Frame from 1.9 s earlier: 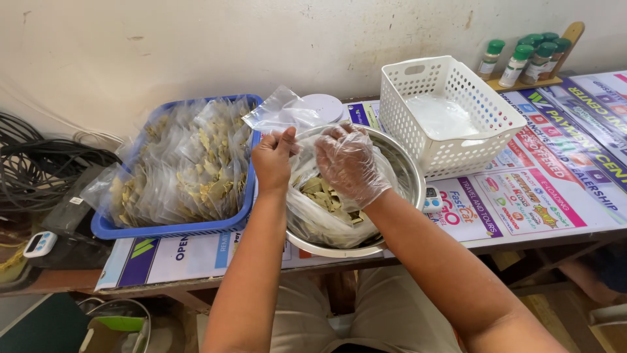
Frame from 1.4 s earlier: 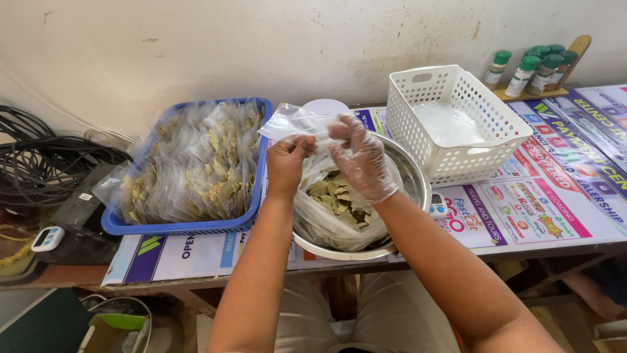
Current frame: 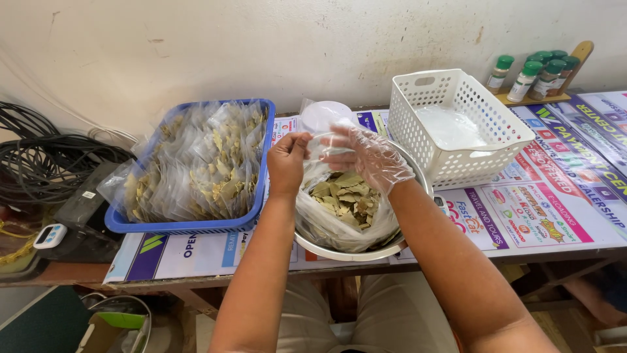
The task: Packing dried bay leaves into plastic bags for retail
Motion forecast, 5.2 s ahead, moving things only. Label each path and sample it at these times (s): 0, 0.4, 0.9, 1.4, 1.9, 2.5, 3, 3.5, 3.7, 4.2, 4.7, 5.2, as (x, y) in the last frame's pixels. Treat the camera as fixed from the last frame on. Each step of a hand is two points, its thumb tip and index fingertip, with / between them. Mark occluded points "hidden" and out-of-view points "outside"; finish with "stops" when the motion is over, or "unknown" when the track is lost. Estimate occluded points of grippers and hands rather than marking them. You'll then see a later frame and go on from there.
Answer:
small clear plastic bag: (321, 132) (334, 153) (319, 146) (317, 131) (319, 132) (318, 135) (311, 134) (324, 144) (328, 146) (334, 152) (328, 146) (334, 151)
handful of dried bay leaves: hidden hidden hidden hidden hidden (340, 174) (345, 157) (354, 141) (362, 136) (376, 124) (357, 136) (356, 138)
left hand: (305, 134)/(308, 135) (349, 181)/(334, 119) (325, 160)/(305, 124) (325, 156)/(299, 126) (327, 156)/(302, 128) (327, 156)/(303, 130) (321, 153)/(294, 127) (330, 164)/(313, 126) (334, 170)/(320, 127) (342, 176)/(328, 128) (333, 169)/(314, 125) (335, 176)/(329, 130)
right hand: (343, 136)/(330, 131) (335, 141)/(328, 145) (361, 125)/(359, 130) (345, 211)/(346, 166) (346, 181)/(346, 162) (340, 185)/(339, 170) (323, 167)/(327, 149) (346, 139)/(349, 126) (351, 127)/(357, 118) (372, 117)/(382, 110) (351, 125)/(356, 117) (346, 134)/(353, 124)

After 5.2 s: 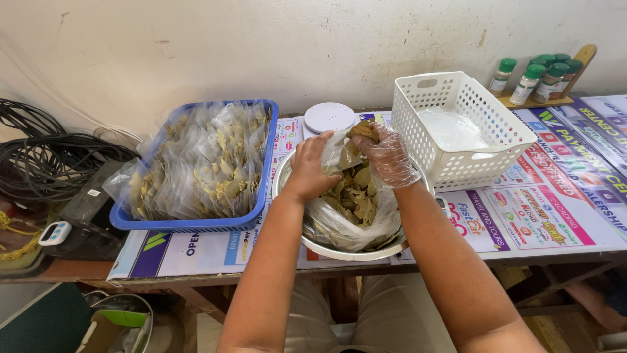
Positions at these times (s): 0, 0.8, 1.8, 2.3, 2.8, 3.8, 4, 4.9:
small clear plastic bag: (336, 152) (336, 152) (337, 156) (325, 154) (339, 158) (329, 138) (308, 132) (311, 133)
handful of dried bay leaves: (359, 139) (353, 143) (344, 151) (327, 156) (340, 160) (334, 136) (310, 140) (310, 144)
left hand: (337, 177)/(332, 131) (331, 177)/(331, 132) (337, 177)/(334, 131) (302, 135)/(294, 130) (352, 185)/(332, 126) (332, 163)/(314, 123) (330, 150)/(300, 112) (328, 152)/(299, 117)
right hand: (348, 135)/(355, 126) (349, 146)/(350, 133) (344, 158)/(330, 139) (350, 139)/(343, 127) (349, 138)/(344, 136) (383, 117)/(369, 123) (356, 124)/(353, 132) (330, 182)/(328, 170)

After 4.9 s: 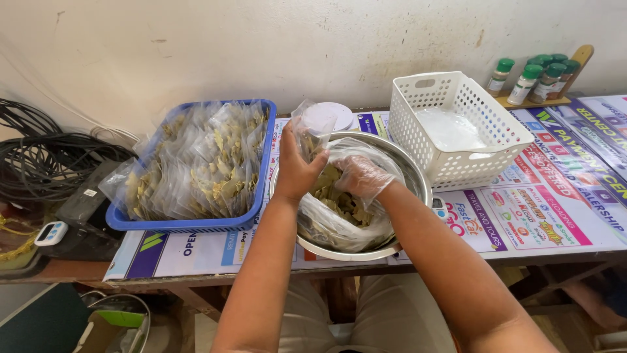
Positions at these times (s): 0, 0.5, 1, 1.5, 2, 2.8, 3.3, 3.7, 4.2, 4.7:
small clear plastic bag: (312, 132) (311, 134) (311, 133) (310, 134) (314, 137) (330, 152) (334, 156) (330, 163) (334, 154) (330, 153)
handful of dried bay leaves: hidden hidden (340, 163) (341, 154) (356, 136) (359, 138) (347, 152) (339, 165) hidden hidden
left hand: (328, 152)/(299, 116) (329, 151)/(300, 117) (329, 151)/(300, 119) (328, 156)/(291, 117) (325, 162)/(299, 118) (325, 177)/(323, 127) (343, 171)/(325, 121) (305, 160)/(296, 145) (324, 150)/(303, 128) (317, 150)/(301, 126)
right hand: (330, 181)/(328, 170) (333, 182)/(334, 173) (341, 175)/(338, 154) (341, 153)/(341, 142) (365, 122)/(367, 113) (364, 128)/(365, 119) (352, 140)/(354, 131) (346, 154)/(347, 146) (351, 137)/(360, 128) (341, 145)/(345, 134)

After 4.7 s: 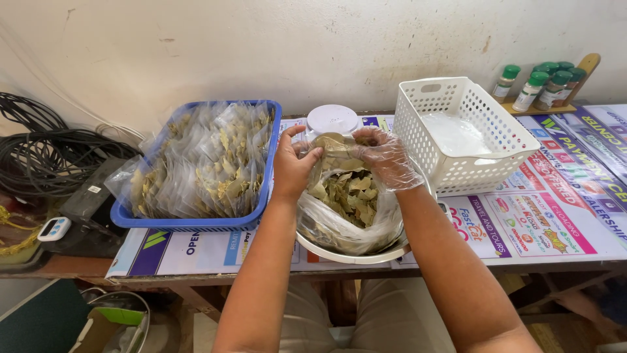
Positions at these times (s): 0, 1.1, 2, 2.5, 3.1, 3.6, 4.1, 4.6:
small clear plastic bag: (335, 155) (334, 155) (334, 161) (337, 161) (328, 158) (331, 148) (341, 163) (235, 130)
left hand: (323, 151)/(307, 127) (330, 158)/(323, 138) (314, 147)/(294, 122) (341, 166)/(333, 137) (323, 149)/(286, 117) (333, 161)/(307, 124) (339, 160)/(335, 139) (241, 132)/(241, 131)
right hand: (346, 147)/(350, 136) (347, 153)/(350, 135) (352, 152)/(356, 145) (348, 153)/(353, 149) (361, 130)/(354, 130) (352, 149)/(349, 143) (357, 140)/(347, 137) (367, 137)/(354, 136)

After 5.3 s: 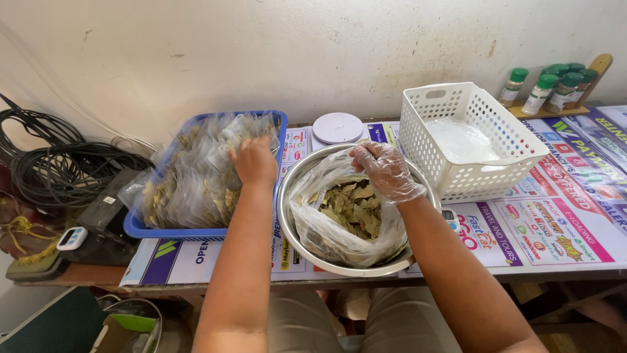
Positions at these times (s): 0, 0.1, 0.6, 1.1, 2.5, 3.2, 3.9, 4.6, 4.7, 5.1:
small clear plastic bag: hidden hidden hidden hidden (465, 104) (312, 134) (338, 131) (340, 151) (340, 156) (330, 154)
left hand: (264, 146)/(271, 142) (264, 149)/(272, 146) (262, 147)/(248, 125) (278, 156)/(277, 152) (285, 149)/(270, 123) (331, 150)/(327, 154) (353, 163)/(351, 153) (336, 153)/(308, 130) (358, 175)/(323, 123) (333, 173)/(313, 130)
right hand: (356, 149)/(349, 156) (353, 151)/(347, 159) (347, 160)/(343, 163) (378, 157)/(370, 148) (484, 95)/(481, 94) (377, 136)/(373, 137) (361, 144)/(363, 142) (384, 152)/(351, 142) (352, 152)/(348, 148) (372, 142)/(370, 146)

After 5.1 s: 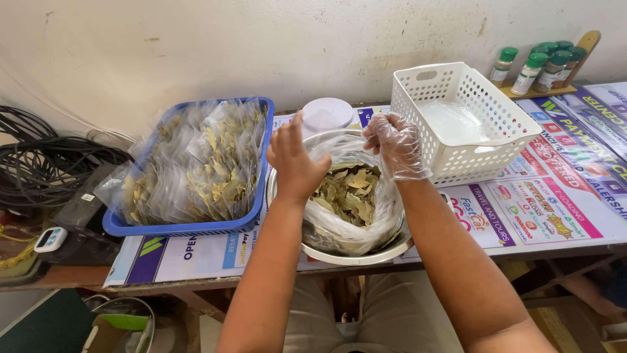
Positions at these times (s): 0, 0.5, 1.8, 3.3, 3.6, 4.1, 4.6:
small clear plastic bag: (321, 139) (320, 143) (336, 150) (322, 150) (325, 154) (316, 150) (335, 154)
handful of dried bay leaves: hidden hidden (380, 115) (320, 154) (324, 157) (307, 152) (328, 157)
handful of dried bay leaves: hidden hidden hidden hidden hidden (348, 148) (360, 146)
left hand: (325, 158)/(302, 114) (327, 154)/(298, 114) (336, 172)/(320, 121) (329, 160)/(309, 119) (336, 167)/(317, 120) (312, 157)/(288, 127) (330, 174)/(328, 127)
right hand: (364, 124)/(363, 129) (328, 212)/(327, 180) (378, 119)/(398, 91) (333, 209)/(336, 182) (356, 191)/(347, 185) (349, 156)/(344, 142) (358, 143)/(352, 134)

